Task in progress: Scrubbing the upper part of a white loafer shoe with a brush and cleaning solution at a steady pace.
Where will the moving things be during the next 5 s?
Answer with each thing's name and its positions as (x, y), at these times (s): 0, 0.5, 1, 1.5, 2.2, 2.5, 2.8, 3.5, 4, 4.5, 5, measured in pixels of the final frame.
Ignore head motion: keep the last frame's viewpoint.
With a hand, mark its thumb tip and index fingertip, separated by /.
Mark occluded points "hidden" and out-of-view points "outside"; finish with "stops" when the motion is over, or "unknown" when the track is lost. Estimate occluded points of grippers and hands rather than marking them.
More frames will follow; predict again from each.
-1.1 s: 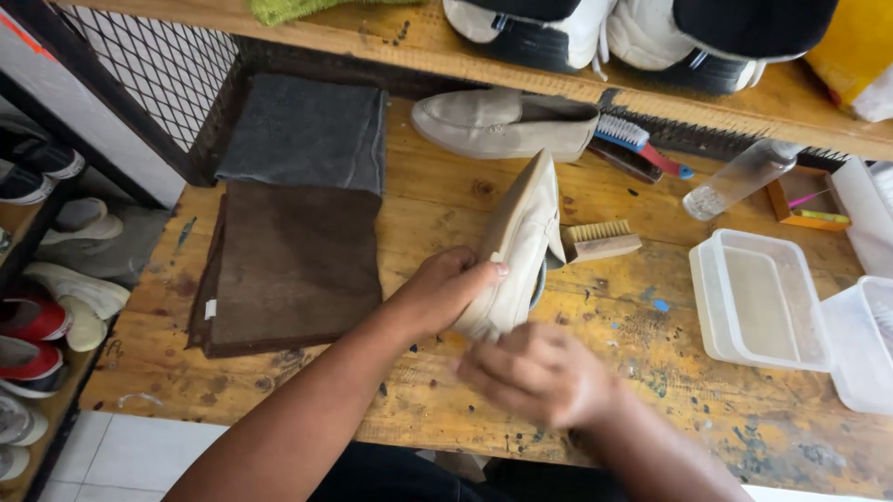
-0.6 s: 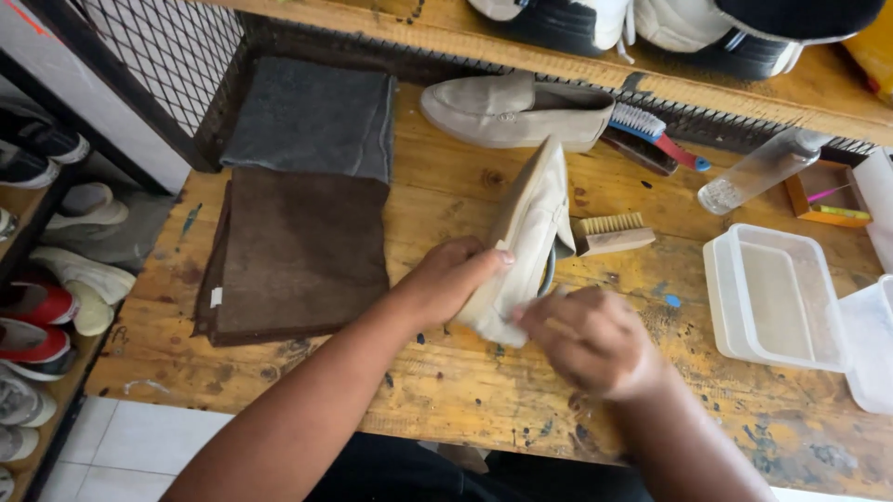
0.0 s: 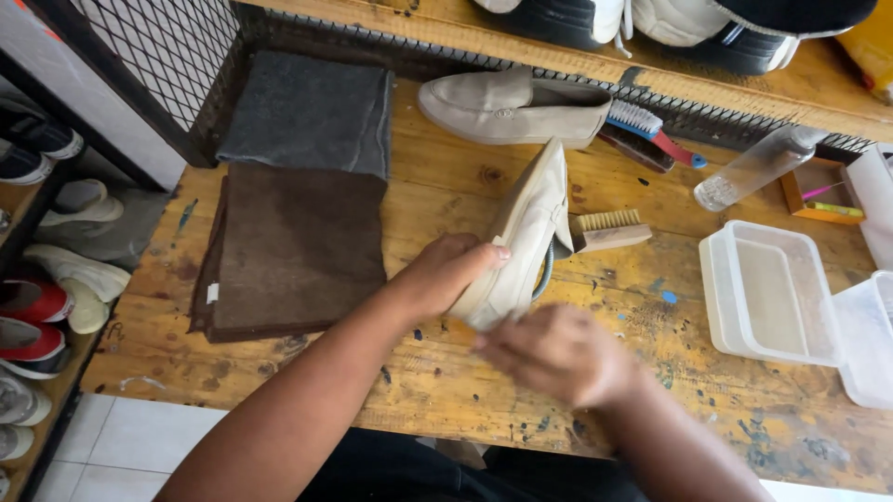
left hand: (504, 252)/(503, 289) (517, 254)/(505, 278) (515, 250)/(507, 274) (512, 253)/(506, 280) (518, 256)/(507, 279) (524, 262)/(507, 281) (527, 265)/(501, 281) (519, 254)/(510, 277) (515, 250)/(508, 268) (525, 255)/(509, 269) (522, 258)/(507, 275)
right hand: (489, 347)/(480, 342) (514, 334)/(497, 338) (534, 318)/(516, 313) (500, 362)/(484, 364) (530, 361)/(512, 365) (533, 316)/(518, 312) (513, 327)/(496, 327) (487, 341)/(475, 331) (500, 342)/(494, 329) (525, 322)/(510, 316) (532, 316)/(521, 303)

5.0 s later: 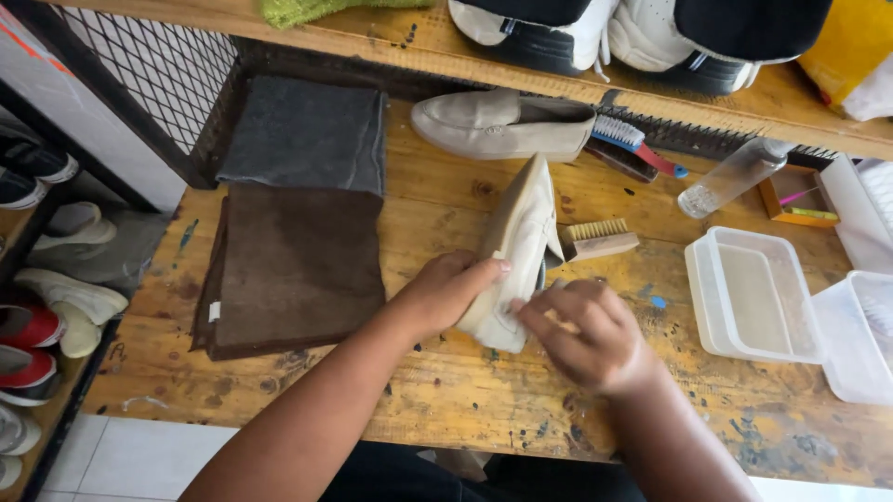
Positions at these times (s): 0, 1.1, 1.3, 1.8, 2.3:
white loafer with shoe tree: (518, 251) (499, 234) (492, 225) (455, 219) (432, 224)
left hand: (514, 269)/(500, 285) (484, 252)/(485, 270) (481, 255)/(486, 267) (486, 256)/(505, 245) (497, 266)/(511, 253)
right hand: (526, 324)/(515, 312) (576, 264)/(565, 261) (556, 275)/(549, 269) (580, 245)/(622, 216) (576, 263)/(600, 221)

